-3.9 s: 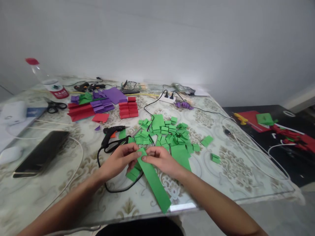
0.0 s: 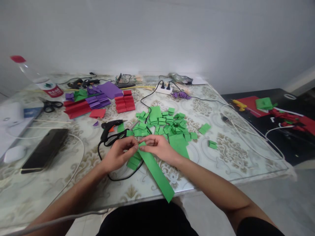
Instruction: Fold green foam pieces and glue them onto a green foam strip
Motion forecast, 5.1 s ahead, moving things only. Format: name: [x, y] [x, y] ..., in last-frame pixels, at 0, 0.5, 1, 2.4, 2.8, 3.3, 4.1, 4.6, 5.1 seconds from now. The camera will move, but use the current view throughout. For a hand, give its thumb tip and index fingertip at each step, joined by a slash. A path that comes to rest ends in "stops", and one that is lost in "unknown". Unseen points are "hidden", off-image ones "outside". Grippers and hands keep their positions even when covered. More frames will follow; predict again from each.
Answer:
long green foam strip: [156, 173] [152, 168] [153, 173] [114, 132] [126, 138] [129, 144] [137, 151] [134, 150] [119, 144]
left hand: [138, 146]/[135, 151] [135, 143]/[133, 148] [139, 143]/[137, 148] [121, 127]/[118, 131] [133, 136]/[129, 141] [116, 124]/[115, 128] [127, 131]/[127, 133] [123, 129]/[119, 134] [103, 121]/[101, 123]
right hand: [139, 148]/[139, 144] [140, 143]/[141, 148] [135, 152]/[141, 156] [142, 138]/[142, 143] [137, 146]/[140, 146] [137, 147]/[141, 150] [135, 151]/[141, 153] [137, 150]/[142, 156] [137, 154]/[141, 160]

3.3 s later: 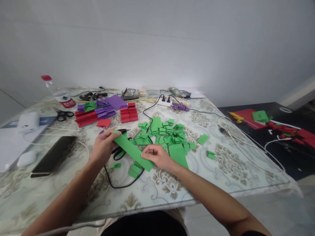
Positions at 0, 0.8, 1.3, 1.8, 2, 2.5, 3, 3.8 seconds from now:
long green foam strip: [132, 151] [139, 158] [137, 158] [123, 151] [123, 151] [137, 165] [142, 156] [143, 156]
left hand: [122, 132]/[120, 136] [131, 139]/[130, 141] [128, 137]/[123, 141] [110, 129]/[108, 131] [112, 128]/[109, 132] [130, 138]/[132, 141] [119, 145]/[113, 147] [127, 136]/[121, 153]
right hand: [139, 154]/[143, 157] [137, 158]/[143, 160] [139, 157]/[143, 163] [139, 160]/[142, 167] [138, 162]/[143, 167] [135, 162]/[141, 164] [139, 152]/[144, 155] [141, 151]/[144, 154]

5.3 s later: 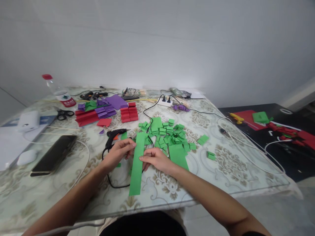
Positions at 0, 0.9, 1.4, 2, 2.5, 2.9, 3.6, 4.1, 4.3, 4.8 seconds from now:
long green foam strip: [138, 163] [140, 173] [139, 175] [141, 181] [138, 175] [138, 176] [134, 175] [132, 171] [129, 171] [127, 168]
left hand: [137, 144]/[133, 149] [138, 147]/[135, 156] [137, 145]/[134, 156] [137, 146]/[134, 157] [142, 149]/[135, 155] [142, 152]/[138, 157] [142, 150]/[140, 159] [142, 149]/[144, 158] [143, 150]/[143, 158] [144, 153]/[143, 160]
right hand: [138, 159]/[142, 163] [143, 149]/[144, 154] [143, 149]/[144, 154] [143, 150]/[146, 155] [142, 150]/[144, 153] [140, 153]/[144, 151] [142, 150]/[147, 150] [142, 151]/[143, 152] stops

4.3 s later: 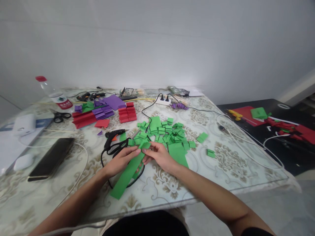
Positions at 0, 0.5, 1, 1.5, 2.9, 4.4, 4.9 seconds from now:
long green foam strip: [128, 172] [126, 169] [128, 162] [130, 160] [127, 173] [122, 178] [122, 179]
left hand: [142, 150]/[142, 158] [143, 154]/[143, 160] [139, 149]/[142, 162] [142, 153]/[141, 161] [142, 154]/[144, 158] [143, 159]/[140, 167] [144, 158]/[139, 166]
right hand: [141, 150]/[142, 151] [142, 151]/[143, 151] [144, 146]/[148, 149] [145, 145]/[149, 147] [144, 149]/[145, 145] [145, 152]/[141, 151] [140, 155]/[142, 149]

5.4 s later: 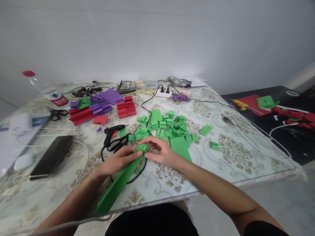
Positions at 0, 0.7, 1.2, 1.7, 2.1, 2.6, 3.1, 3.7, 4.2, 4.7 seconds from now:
left hand: [144, 153]/[140, 163] [143, 158]/[142, 165] [145, 164]/[142, 173] [145, 160]/[140, 170] [145, 159]/[140, 169] [143, 150]/[137, 157] stops
right hand: [144, 155]/[140, 145] [144, 153]/[140, 153] [145, 158]/[138, 158] [145, 151]/[139, 149] [141, 152]/[145, 145] [142, 147]/[143, 144] [142, 148]/[142, 144] [141, 153]/[141, 146] [141, 152]/[141, 148] [141, 152]/[142, 149]

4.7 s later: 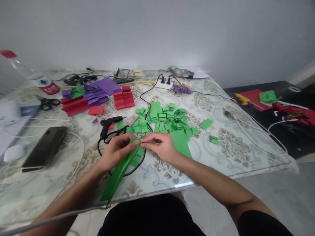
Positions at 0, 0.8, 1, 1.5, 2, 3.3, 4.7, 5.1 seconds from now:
long green foam strip: [121, 168] [121, 170] [121, 169] [122, 169] [123, 169] [124, 163] [126, 157] [129, 151]
right hand: [140, 145]/[140, 142] [139, 145]/[140, 141] [140, 145]/[141, 141] [140, 142]/[141, 143] [141, 142]/[142, 144] [144, 134]/[146, 138] [140, 139]/[147, 141] [142, 135]/[150, 137]

